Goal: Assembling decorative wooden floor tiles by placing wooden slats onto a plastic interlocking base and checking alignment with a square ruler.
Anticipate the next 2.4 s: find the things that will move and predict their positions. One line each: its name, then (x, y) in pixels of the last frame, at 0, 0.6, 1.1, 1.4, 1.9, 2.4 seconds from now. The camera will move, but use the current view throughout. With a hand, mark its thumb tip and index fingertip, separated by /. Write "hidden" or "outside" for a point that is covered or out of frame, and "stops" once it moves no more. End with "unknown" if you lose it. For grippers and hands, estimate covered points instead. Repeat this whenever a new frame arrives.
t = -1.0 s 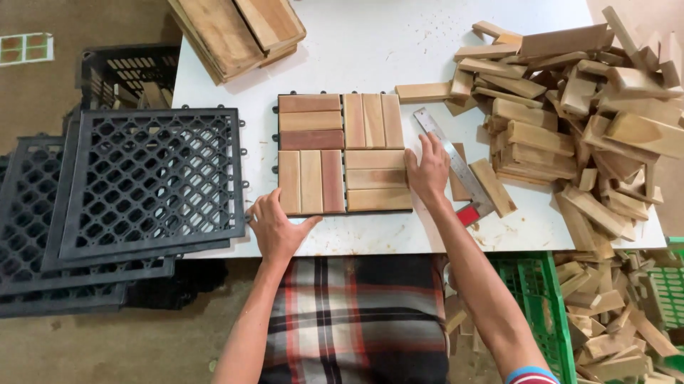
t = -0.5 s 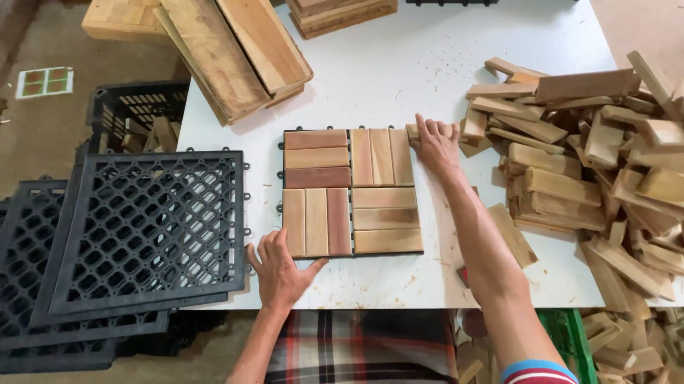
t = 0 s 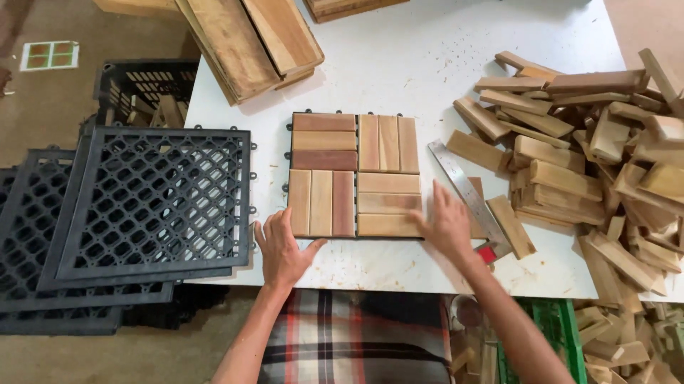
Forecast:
assembled wooden floor tile: (355, 175) (375, 119) (382, 77) (382, 73) (381, 84) (381, 84)
left hand: (325, 241)/(290, 207) (342, 173)/(310, 146) (343, 126)/(324, 103) (340, 122)/(322, 98) (348, 179)/(339, 165) (347, 258)/(342, 232)
right hand: (407, 216)/(434, 179) (407, 181)/(437, 159) (417, 133)/(445, 116) (418, 129)/(448, 109) (405, 159)/(439, 141) (353, 238)/(375, 213)

